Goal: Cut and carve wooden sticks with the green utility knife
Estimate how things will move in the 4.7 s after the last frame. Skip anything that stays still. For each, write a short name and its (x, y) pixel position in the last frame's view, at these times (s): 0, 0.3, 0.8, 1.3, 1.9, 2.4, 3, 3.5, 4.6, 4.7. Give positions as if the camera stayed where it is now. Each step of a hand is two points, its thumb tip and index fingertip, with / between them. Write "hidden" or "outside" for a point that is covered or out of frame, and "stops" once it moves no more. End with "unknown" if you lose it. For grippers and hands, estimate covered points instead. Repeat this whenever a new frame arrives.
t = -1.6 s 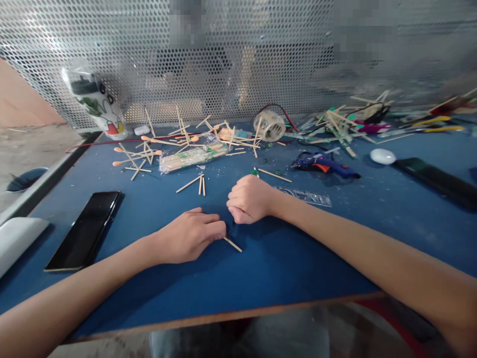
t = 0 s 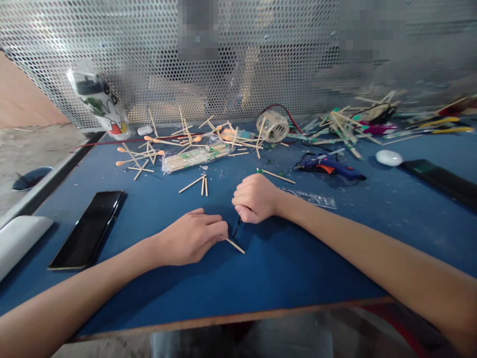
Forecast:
green utility knife: (245, 205) (245, 205) (245, 206) (245, 204) (243, 211) (244, 207) (244, 209) (244, 212) (246, 212) (243, 217)
right hand: (236, 208)/(247, 208) (236, 207)/(247, 208) (235, 208)/(246, 209) (235, 209)/(247, 209) (234, 212)/(245, 212) (234, 212)/(245, 211) (234, 213)/(243, 213) (233, 219)/(243, 218) (234, 218)/(245, 216) (233, 222)/(244, 218)

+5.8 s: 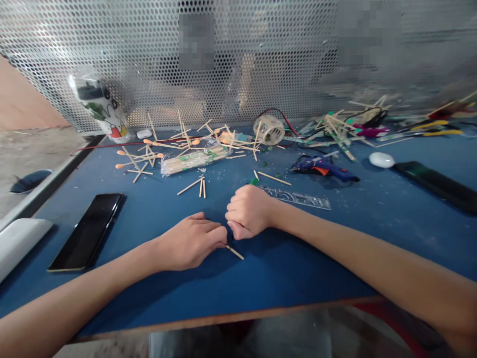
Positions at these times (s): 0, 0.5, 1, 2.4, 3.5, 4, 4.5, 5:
green utility knife: (240, 215) (243, 208) (244, 211) (245, 209) (355, 25) (355, 35) (382, 49) (451, 85)
thin wooden stick: (232, 250) (232, 248) (233, 249) (232, 249) (252, 284) (250, 204) (255, 237) (237, 255)
left hand: (221, 240)/(219, 247) (221, 239)/(222, 246) (220, 239)/(218, 247) (222, 239)/(221, 247) (225, 262)/(234, 276) (244, 220)/(252, 223) (243, 237)/(246, 242) (233, 251)/(235, 252)
right hand: (230, 221)/(241, 219) (233, 215)/(244, 216) (233, 216)/(244, 215) (239, 209)/(250, 211) (331, 22)/(356, 33) (405, 30)/(389, 47) unknown

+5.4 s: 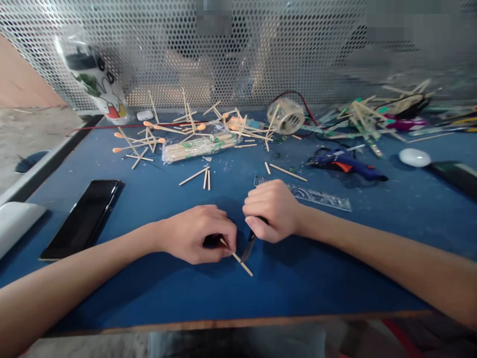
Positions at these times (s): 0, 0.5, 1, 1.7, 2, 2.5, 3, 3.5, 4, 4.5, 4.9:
green utility knife: (257, 225) (257, 224) (260, 221) (260, 221) (260, 221) (260, 220) (260, 223) (261, 220) (263, 217) (260, 216) (258, 215)

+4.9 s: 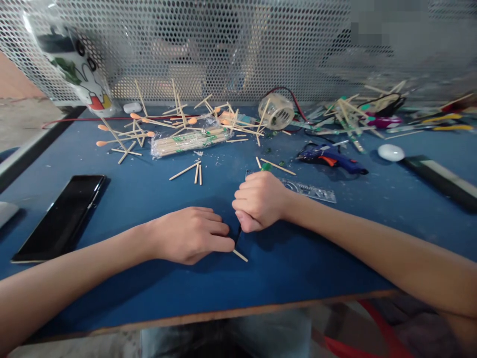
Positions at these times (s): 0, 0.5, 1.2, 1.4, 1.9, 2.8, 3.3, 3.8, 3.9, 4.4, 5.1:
green utility knife: (250, 208) (245, 218) (245, 217) (249, 210) (246, 219) (252, 207) stops
right hand: (235, 215)/(246, 213) (233, 221)/(245, 218) (234, 219)/(247, 218) (235, 218)/(247, 218) (235, 220)/(247, 219) (241, 208)/(254, 208) stops

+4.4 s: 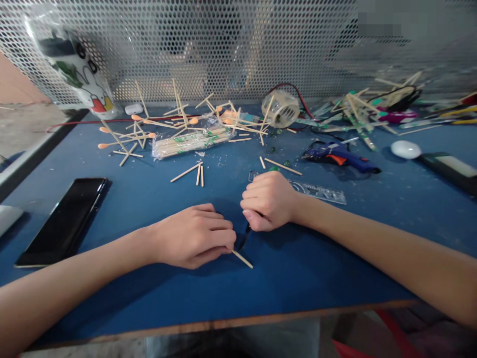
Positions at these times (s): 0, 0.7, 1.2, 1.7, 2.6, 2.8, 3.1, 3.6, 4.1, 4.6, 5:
green utility knife: (255, 212) (255, 211) (255, 214) (257, 214) (254, 217) (253, 211) (251, 212) (253, 213) (248, 218) (248, 218) (246, 222)
right hand: (242, 212)/(257, 212) (242, 212)/(255, 212) (243, 213)/(255, 215) (245, 213)/(257, 217) (241, 218)/(255, 218) (240, 217)/(253, 217) (239, 218)/(251, 218) (238, 220)/(250, 220) (235, 224)/(249, 222) (236, 224)/(248, 221) (233, 228)/(247, 224)

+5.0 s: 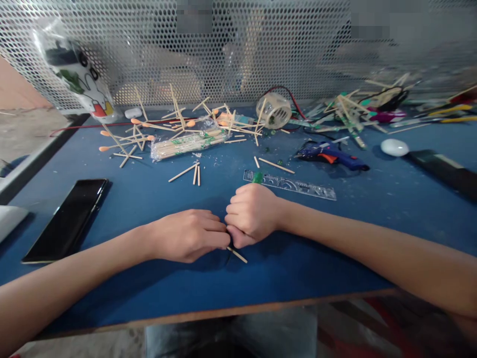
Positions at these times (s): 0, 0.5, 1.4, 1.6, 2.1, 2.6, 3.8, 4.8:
green utility knife: (241, 219) (243, 208) (250, 210) (252, 206) (251, 210) (251, 211) (247, 211) (248, 204)
right hand: (228, 224)/(242, 220) (230, 219)/(242, 216) (238, 215)/(251, 213) (242, 207)/(254, 210) (239, 211)/(252, 211) (239, 212)/(252, 212) (234, 217)/(248, 216) (235, 211)/(247, 212)

